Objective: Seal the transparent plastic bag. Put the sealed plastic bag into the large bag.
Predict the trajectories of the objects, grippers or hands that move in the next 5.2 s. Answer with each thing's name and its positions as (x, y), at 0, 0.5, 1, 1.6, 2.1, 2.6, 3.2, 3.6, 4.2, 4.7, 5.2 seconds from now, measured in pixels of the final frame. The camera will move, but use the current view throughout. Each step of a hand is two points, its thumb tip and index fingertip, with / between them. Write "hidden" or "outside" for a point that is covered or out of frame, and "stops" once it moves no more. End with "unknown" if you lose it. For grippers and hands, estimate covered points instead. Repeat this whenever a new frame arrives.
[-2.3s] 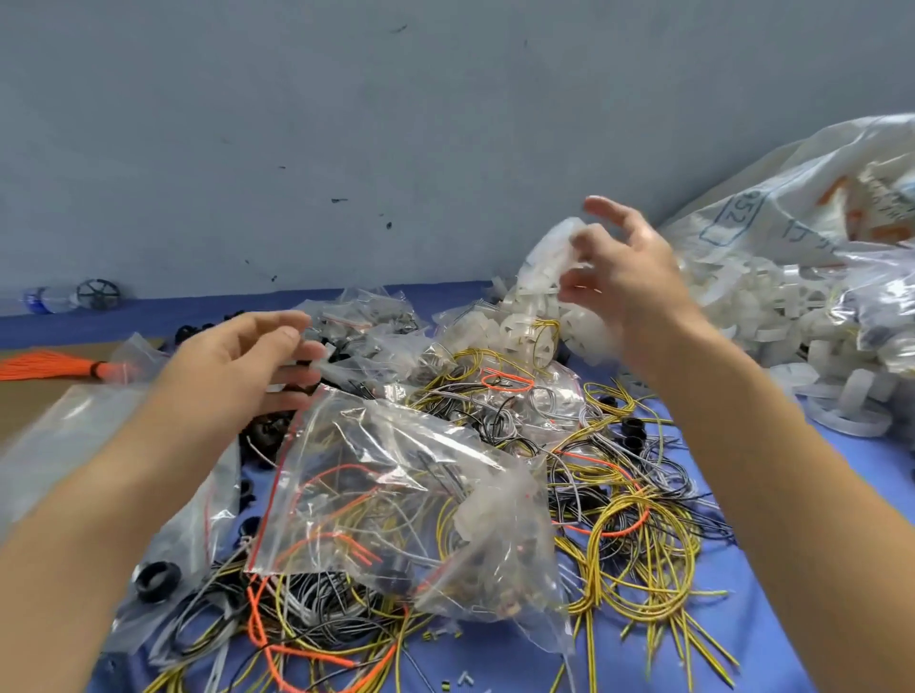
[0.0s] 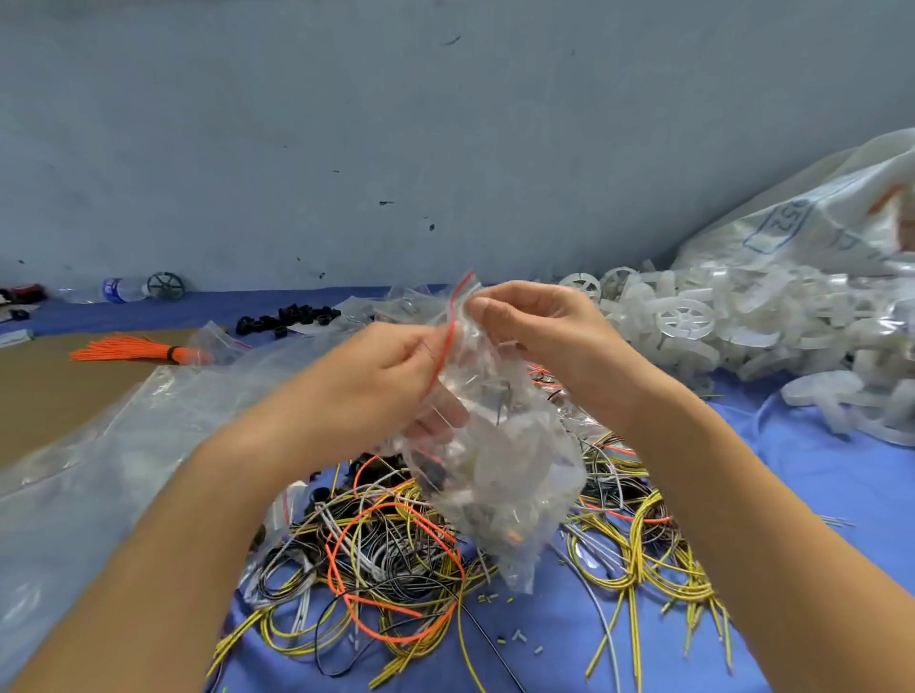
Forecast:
clear zip bag with red strip and white plastic parts: (493, 436) (532, 386) (586, 425) (564, 501) (568, 523) (568, 523) (570, 510) (573, 506) (587, 506) (592, 526) (579, 507)
left hand: (469, 340)/(468, 391) (475, 257)/(465, 260) (531, 308)/(523, 317) (520, 353)/(513, 345) (554, 349)/(550, 355) (583, 350)/(563, 355) (539, 364)/(530, 379) (525, 366)/(520, 380) (537, 356)/(537, 373) (568, 358)/(570, 363) (509, 330)/(516, 345)
right hand: (477, 308)/(465, 313) (600, 242)/(591, 238) (706, 288)/(666, 288) (612, 330)/(592, 336) (576, 341)/(563, 340) (570, 343)/(547, 346) (577, 340)/(564, 362) (618, 330)/(597, 348) (567, 322)/(555, 345) (553, 366)/(570, 405) (578, 363)/(579, 388)

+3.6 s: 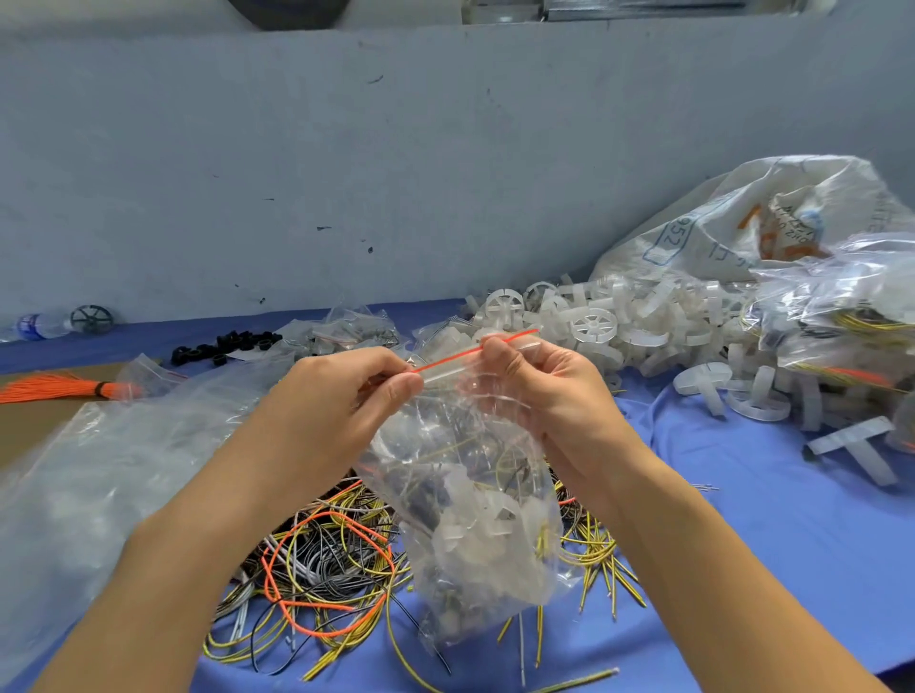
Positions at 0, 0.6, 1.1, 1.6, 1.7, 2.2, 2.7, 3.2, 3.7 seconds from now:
clear zip bag with red strip and white plastic parts: (469, 493) (475, 491) (480, 508) (473, 494) (463, 488) (450, 461) (483, 449) (725, 387) outside
left hand: (419, 379)/(419, 390) (424, 369)/(430, 383) (448, 370)/(454, 373) (406, 348)/(412, 361) (394, 344)/(401, 355) (353, 338)/(364, 350) (372, 318)/(375, 324) (562, 137)/(557, 156) outside/(871, 88)
right hand: (489, 344)/(476, 360) (442, 341)/(441, 359) (439, 377)/(459, 408) (459, 373)/(470, 393) (471, 371)/(477, 387) (521, 354)/(518, 359) (569, 345)/(578, 354) outside outside

